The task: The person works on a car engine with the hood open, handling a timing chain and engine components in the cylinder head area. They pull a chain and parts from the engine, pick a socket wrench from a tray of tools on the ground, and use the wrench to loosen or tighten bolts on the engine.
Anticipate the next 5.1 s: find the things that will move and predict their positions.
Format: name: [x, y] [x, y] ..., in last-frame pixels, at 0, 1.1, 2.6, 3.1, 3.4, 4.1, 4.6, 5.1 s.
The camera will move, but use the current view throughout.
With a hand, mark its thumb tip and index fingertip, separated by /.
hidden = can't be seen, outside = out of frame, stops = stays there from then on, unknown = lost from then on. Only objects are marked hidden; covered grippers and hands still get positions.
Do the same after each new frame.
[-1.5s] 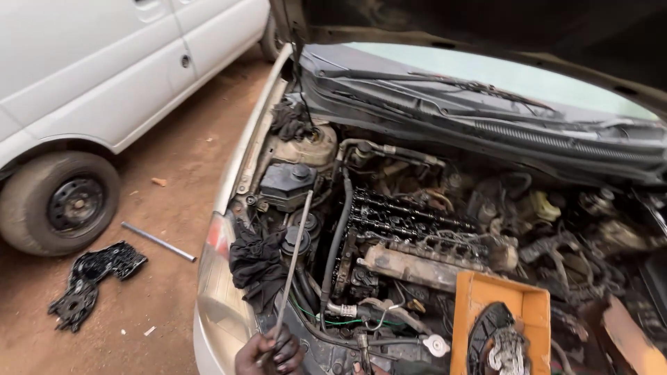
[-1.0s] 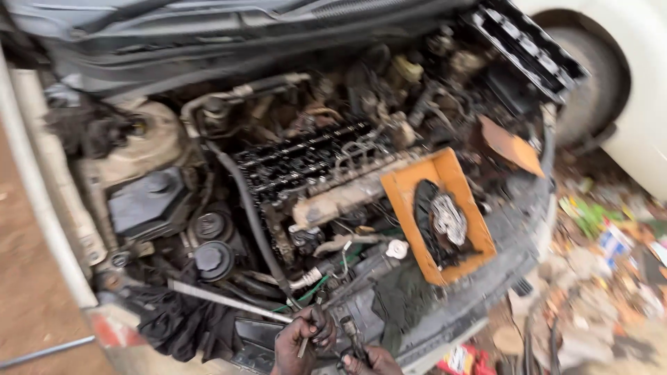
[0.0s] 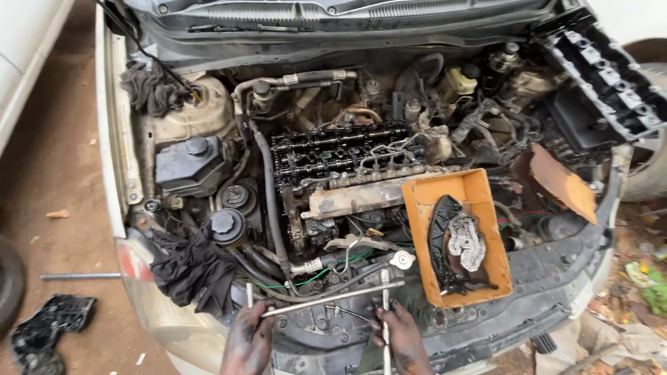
long T-handle socket wrench: [325, 300] [273, 323] [235, 320] [196, 334] [204, 346] [149, 350] [156, 340] [149, 329]
thick metal wrench handle with socket end: [386, 318] [383, 358] [335, 334] [278, 322] [271, 318] [238, 301] [245, 299] [260, 301]
left hand: [270, 316]/[271, 307] [222, 311]/[206, 311] [182, 314]/[174, 315] [165, 352]/[151, 342] [197, 357]/[198, 341] [189, 298]/[194, 288] [209, 284]/[211, 282] [219, 289]/[225, 284]
right hand: [379, 310]/[377, 308] [363, 356]/[360, 343] [319, 329]/[318, 331] [261, 314]/[262, 317] [249, 320]/[253, 322] [223, 300]/[236, 292] [226, 292]/[230, 294] [243, 294]/[245, 294]

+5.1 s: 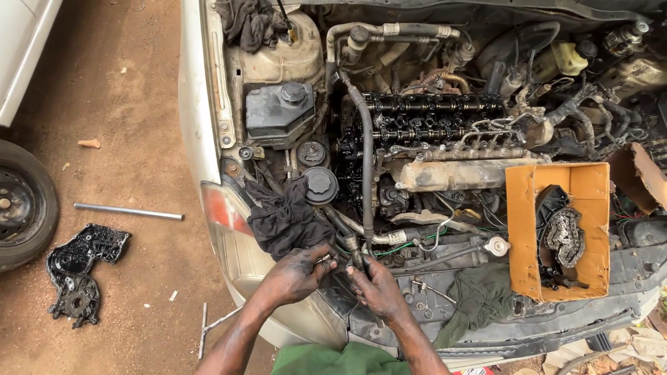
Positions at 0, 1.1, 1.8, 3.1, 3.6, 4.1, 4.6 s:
thick metal wrench handle with socket end: [365, 279] [345, 265] [344, 300] hidden hidden hidden hidden
left hand: [335, 265]/[333, 258] [329, 257]/[318, 245] [328, 258]/[331, 249] unknown
right hand: [348, 270]/[346, 270] [335, 265]/[332, 259] [342, 297]/[342, 295] unknown

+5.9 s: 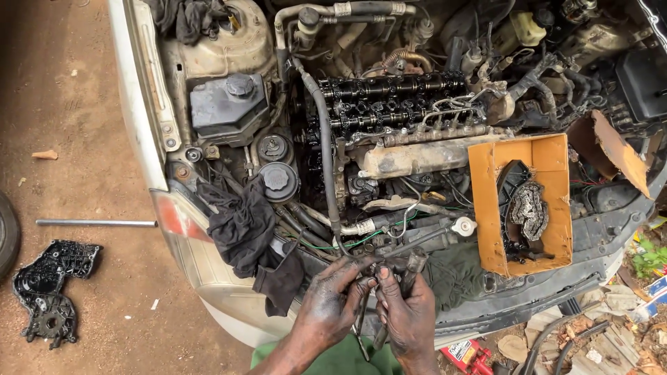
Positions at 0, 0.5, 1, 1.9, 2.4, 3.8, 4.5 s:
thick metal wrench handle with socket end: [399, 297] [391, 298] [391, 292] [376, 310] [362, 306] [420, 280] [409, 276]
left hand: [367, 282]/[370, 265] [375, 273]/[366, 269] [364, 258]/[373, 270] [334, 272]/[341, 254] [328, 286]/[346, 268] [383, 297]/[433, 253] [402, 295]/[415, 272]
right hand: [385, 272]/[380, 274] [382, 271]/[376, 275] [370, 277]/[374, 268] [376, 272]/[363, 280] [353, 277]/[345, 293] [407, 265]/[398, 267] [387, 272]/[373, 267]

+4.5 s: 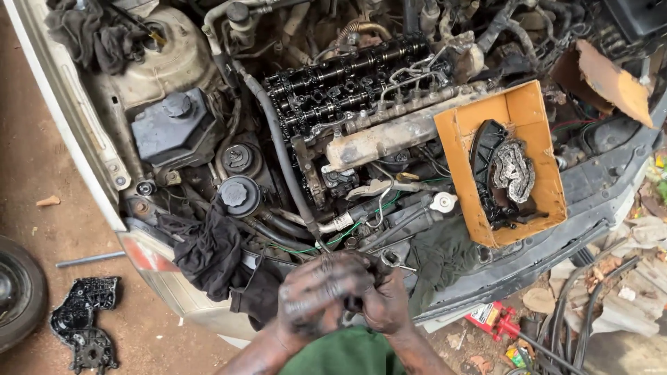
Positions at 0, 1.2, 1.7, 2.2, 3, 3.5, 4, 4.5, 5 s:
long T-handle socket wrench: hidden hidden hidden hidden [393, 316] [389, 310] [397, 312] [313, 311] [368, 229]
thick metal wrench handle with socket end: [381, 273] [407, 287] [420, 295] [432, 303] [428, 312] [450, 332] [489, 315] [410, 309] [476, 274]
left hand: [364, 303]/[370, 278] [381, 300]/[391, 281] [423, 302]/[415, 290] [412, 305]/[408, 295] [388, 312]/[406, 296] [401, 303]/[402, 296] [398, 311]/[405, 303] [285, 241]/[283, 219] [293, 183]/[292, 173]
right hand: [356, 274]/[345, 269] [399, 291]/[385, 274] unknown

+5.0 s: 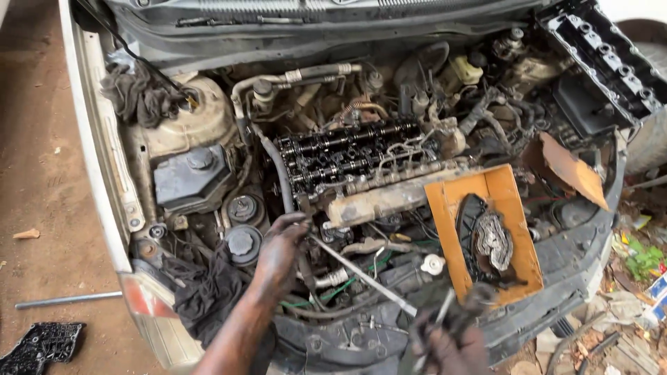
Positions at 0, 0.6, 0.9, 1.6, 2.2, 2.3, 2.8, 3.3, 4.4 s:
long T-handle socket wrench: [360, 273] [367, 108] [360, 123] [360, 126] [361, 123] [360, 122] [356, 109] [358, 102] [355, 95]
thick metal wrench handle with socket end: [459, 323] [451, 141] [444, 225] [444, 261] [441, 145] [434, 138] [412, 113] [424, 105] [418, 84]
left hand: [295, 223]/[295, 215] [351, 126]/[369, 115] [347, 141]/[353, 125] [345, 145]/[357, 136] [343, 142]/[354, 128] [342, 143]/[353, 128] [361, 109]/[351, 79] [381, 99]/[376, 90] [370, 79]/[357, 77]
right hand: [433, 331]/[425, 318] [436, 146]/[424, 143] [438, 217]/[427, 224] [462, 284]/[449, 286] [443, 158]/[449, 137] [441, 154]/[443, 133] [423, 130]/[416, 112] [422, 99]/[433, 106] [418, 81]/[425, 74]

